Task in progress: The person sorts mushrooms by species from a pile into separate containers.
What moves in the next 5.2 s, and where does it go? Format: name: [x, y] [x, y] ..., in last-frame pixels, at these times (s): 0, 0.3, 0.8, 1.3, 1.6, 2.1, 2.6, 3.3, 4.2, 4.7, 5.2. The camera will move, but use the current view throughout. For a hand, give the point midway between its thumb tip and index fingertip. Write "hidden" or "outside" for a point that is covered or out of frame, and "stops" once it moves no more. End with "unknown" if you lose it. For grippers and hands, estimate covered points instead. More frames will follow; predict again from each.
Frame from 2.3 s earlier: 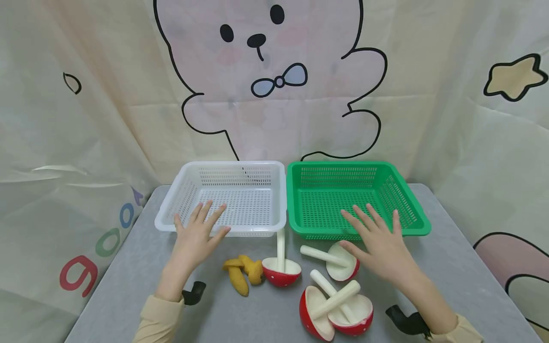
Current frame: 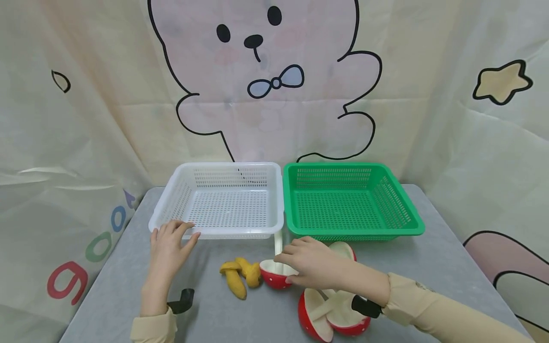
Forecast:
red-capped toy mushroom with white stem: [278, 268] [278, 268] [278, 268] [278, 268] [277, 268] [277, 274] [274, 272] [267, 262] [259, 220] [253, 212] [252, 210]
right hand: [285, 273] [280, 275] [276, 280] [275, 277] [277, 277] [281, 279] [281, 280] [277, 267] [270, 223] [263, 215] [260, 213]

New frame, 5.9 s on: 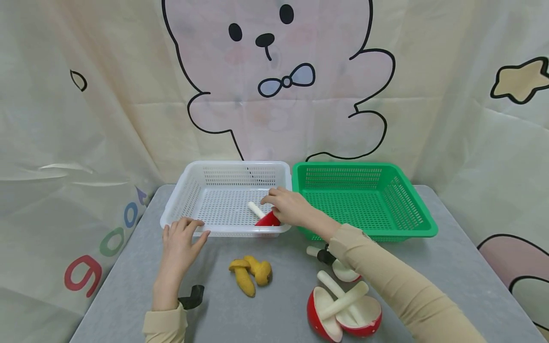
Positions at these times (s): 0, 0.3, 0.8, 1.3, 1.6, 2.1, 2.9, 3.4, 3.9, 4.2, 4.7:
red-capped toy mushroom with white stem: [341, 262] [341, 262] [341, 262] [341, 262] [341, 262] [341, 262] [343, 263] [343, 263] [347, 265] [353, 265] [359, 263]
right hand: [271, 208] [277, 210] [293, 219] [308, 237] [317, 246] [325, 260] [325, 259] [326, 260] [333, 260] [340, 259] [345, 256]

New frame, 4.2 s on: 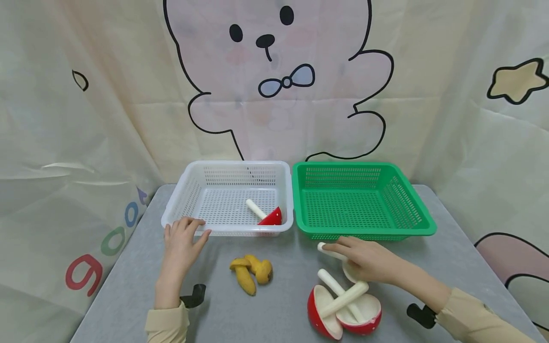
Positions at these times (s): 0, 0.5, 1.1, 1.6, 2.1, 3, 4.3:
red-capped toy mushroom with white stem: [353, 262] [359, 260] [356, 250] [342, 238] [322, 225] [283, 198] [264, 197]
right hand: [340, 257] [345, 254] [343, 246] [329, 234] [308, 218] [272, 189] [260, 183]

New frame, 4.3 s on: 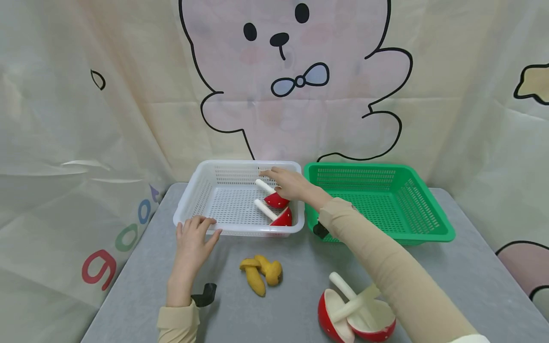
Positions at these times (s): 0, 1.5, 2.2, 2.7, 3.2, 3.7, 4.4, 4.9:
right hand: [271, 183] [303, 210] [328, 253] [344, 292] [353, 308] [357, 312] [357, 311] [349, 305]

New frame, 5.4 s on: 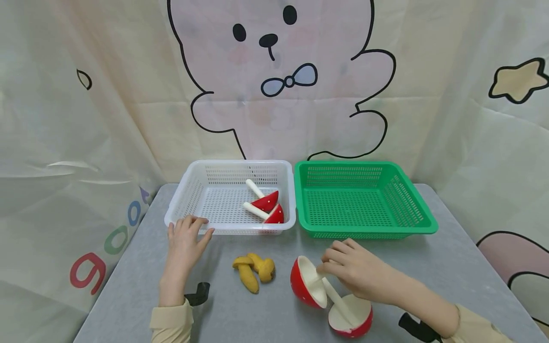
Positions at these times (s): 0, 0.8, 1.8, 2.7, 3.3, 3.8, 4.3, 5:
red-capped toy mushroom with white stem: [314, 279] [276, 234] [239, 203] [230, 209] [230, 216] stops
right hand: [332, 281] [296, 233] [255, 202] [243, 209] [251, 202] [268, 207] [280, 218] [307, 250]

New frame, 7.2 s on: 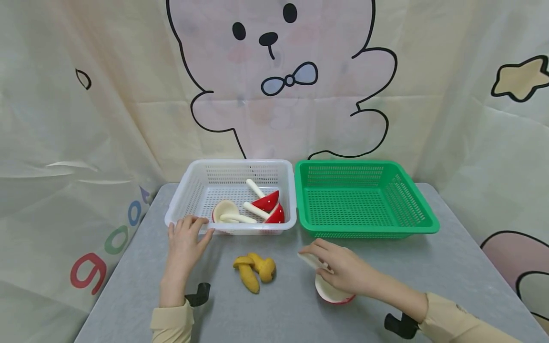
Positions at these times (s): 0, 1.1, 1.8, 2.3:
red-capped toy mushroom with white stem: [331, 281] [293, 237] [260, 203] [247, 192]
right hand: [312, 265] [276, 218] [247, 181] [236, 170]

